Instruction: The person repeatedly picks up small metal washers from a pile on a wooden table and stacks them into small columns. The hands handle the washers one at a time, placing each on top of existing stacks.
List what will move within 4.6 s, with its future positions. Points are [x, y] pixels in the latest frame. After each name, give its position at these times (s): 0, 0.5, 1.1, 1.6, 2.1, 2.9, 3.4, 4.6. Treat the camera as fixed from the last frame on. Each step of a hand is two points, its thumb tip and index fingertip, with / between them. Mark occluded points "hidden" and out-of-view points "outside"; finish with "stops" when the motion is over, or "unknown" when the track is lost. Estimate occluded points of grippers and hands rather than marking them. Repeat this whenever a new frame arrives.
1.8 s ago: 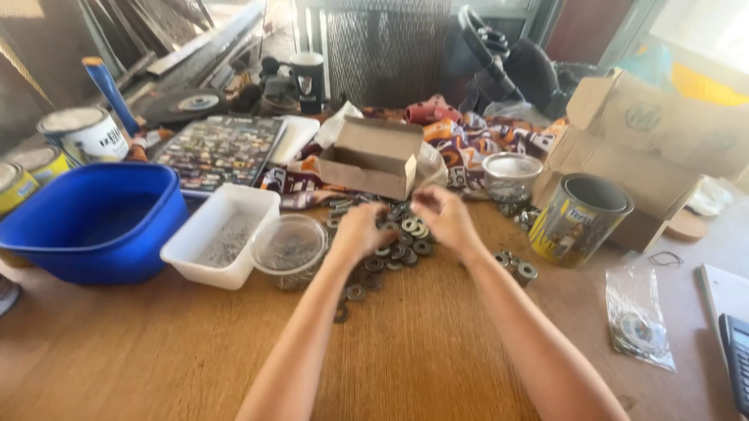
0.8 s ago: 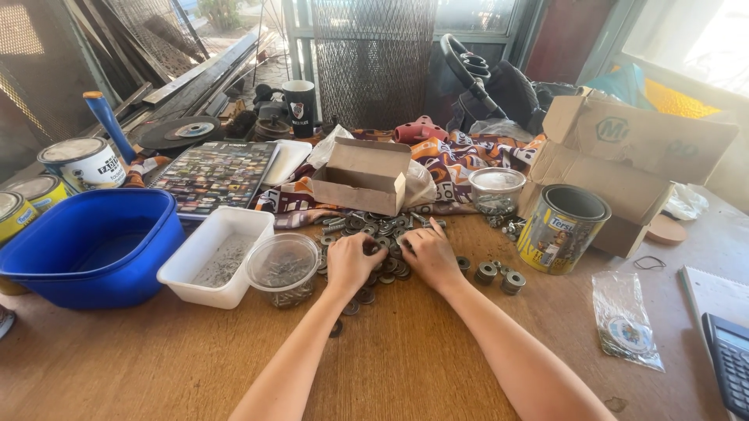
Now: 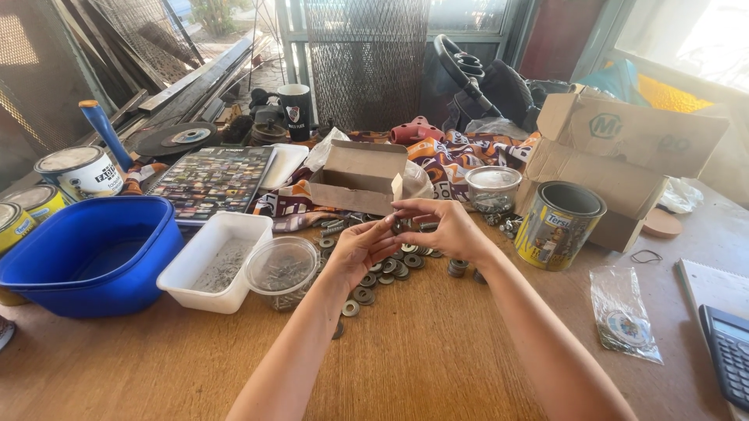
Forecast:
stack of metal washers: [397, 226] [393, 224] [377, 229] [383, 230] [382, 223] [376, 232] [379, 232] [388, 229]
left hand: [393, 218]/[394, 222] [391, 221]/[386, 220] [384, 235]/[378, 225] [386, 233]/[382, 230] [379, 220]/[385, 222] [383, 233]/[376, 231] [385, 234]/[380, 234] [391, 231]/[392, 232]
right hand: [395, 241]/[391, 205] [403, 237]/[395, 204] [401, 249]/[404, 238] [394, 237]/[398, 219] [381, 231]/[381, 196] [405, 240]/[394, 222] [407, 254]/[406, 249] [388, 251]/[382, 219]

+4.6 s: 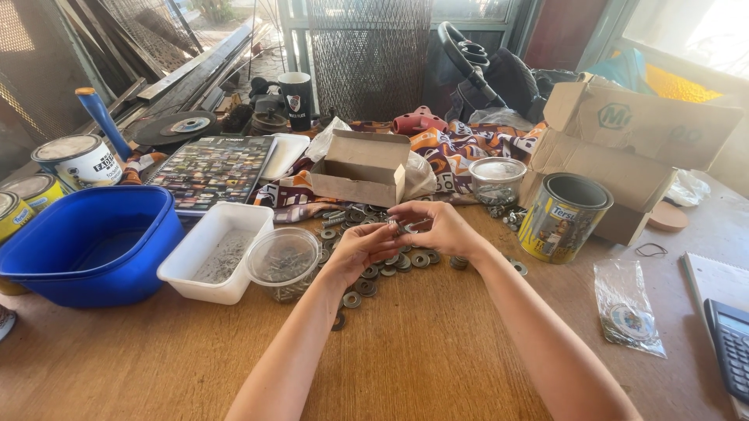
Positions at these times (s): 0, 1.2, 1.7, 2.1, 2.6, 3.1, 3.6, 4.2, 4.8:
right hand: [394, 246]/[388, 213] [424, 266]/[417, 257] [405, 242]/[398, 219] [399, 246]/[389, 220] [386, 247]/[381, 216] [415, 254]/[404, 241] [424, 265]/[414, 260] [397, 237]/[389, 208] [386, 248]/[378, 217]

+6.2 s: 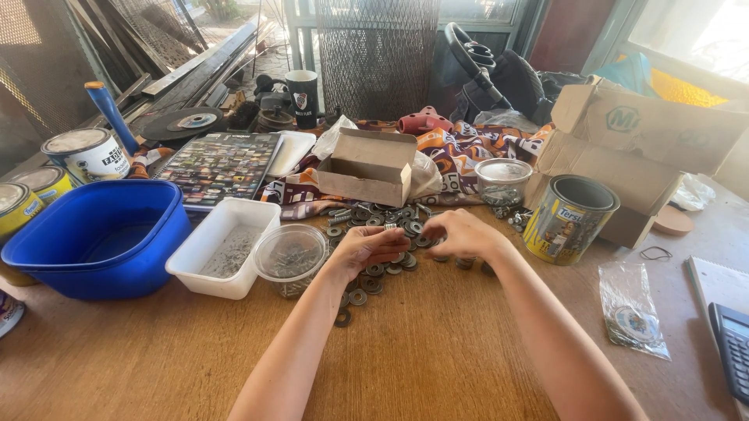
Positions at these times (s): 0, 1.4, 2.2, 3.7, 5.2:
right hand: [420, 256]/[420, 238] [404, 243]/[400, 220] [423, 243]/[421, 239] [387, 249]/[380, 219] [424, 244]/[423, 239]

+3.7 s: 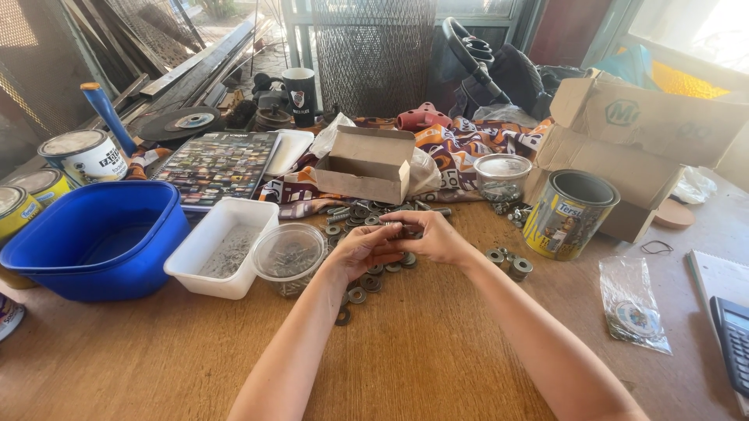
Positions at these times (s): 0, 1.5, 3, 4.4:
right hand: [387, 248]/[379, 218] [424, 242]/[423, 237] [392, 238]/[390, 208] [423, 246]/[423, 233]

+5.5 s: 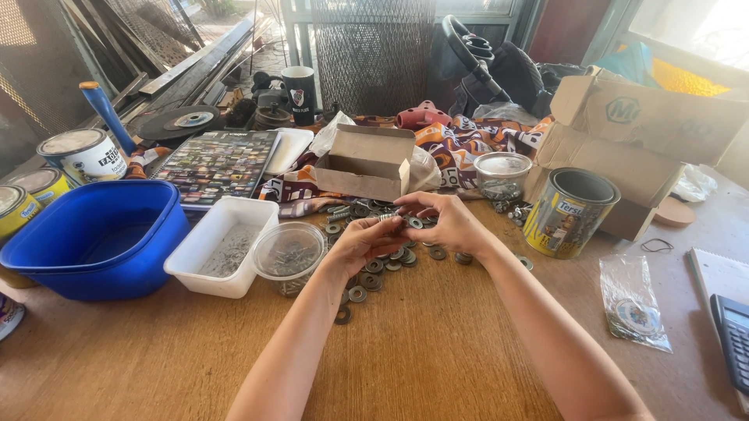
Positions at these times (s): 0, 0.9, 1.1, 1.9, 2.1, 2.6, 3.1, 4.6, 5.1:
stack of metal washers: [390, 218] [398, 213] [397, 213] [398, 213] [394, 209] [393, 210] [395, 210] [419, 227] [472, 231]
left hand: [402, 219]/[404, 225] [411, 222]/[406, 210] [411, 222]/[406, 209] [410, 221]/[405, 211] [407, 217]/[402, 209] [407, 217]/[402, 209] [410, 217]/[405, 210] [413, 218]/[430, 227] [412, 219]/[433, 235]
right hand: [401, 236]/[394, 203] [407, 231]/[394, 200] [406, 232]/[393, 200] [404, 232]/[393, 200] [417, 238]/[410, 199] [472, 269]/[452, 252] [464, 266]/[453, 255] [404, 247]/[392, 221] [469, 251]/[454, 231]

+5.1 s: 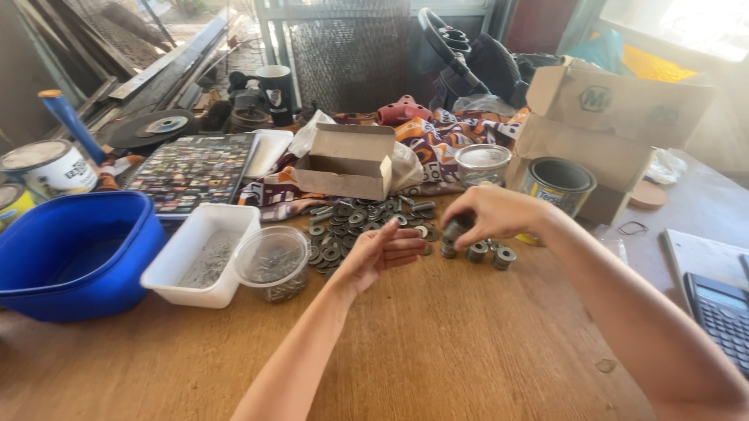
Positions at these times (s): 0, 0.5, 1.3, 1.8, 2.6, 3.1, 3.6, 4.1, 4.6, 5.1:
stack of metal washers: [458, 227] [537, 264] stops
small bunch of metal washers: hidden hidden hidden hidden hidden [352, 269] [357, 267] [374, 258] [353, 264] [358, 261]
left hand: [396, 218]/[419, 233] [412, 256]/[412, 256] [383, 275]/[377, 265] [386, 275]/[378, 266] [366, 268]/[364, 256] [362, 267]/[360, 255] [369, 271]/[361, 249] [386, 272]/[374, 247] [372, 267]/[361, 243] [375, 261]/[362, 241]
right hand: [456, 248]/[440, 227] [535, 285]/[523, 263] [528, 280]/[524, 262] [527, 278]/[524, 257] [430, 252]/[423, 242] [394, 259]/[393, 250] [402, 236]/[400, 236] [383, 255]/[383, 256] [392, 253]/[399, 244] [390, 256]/[393, 245]

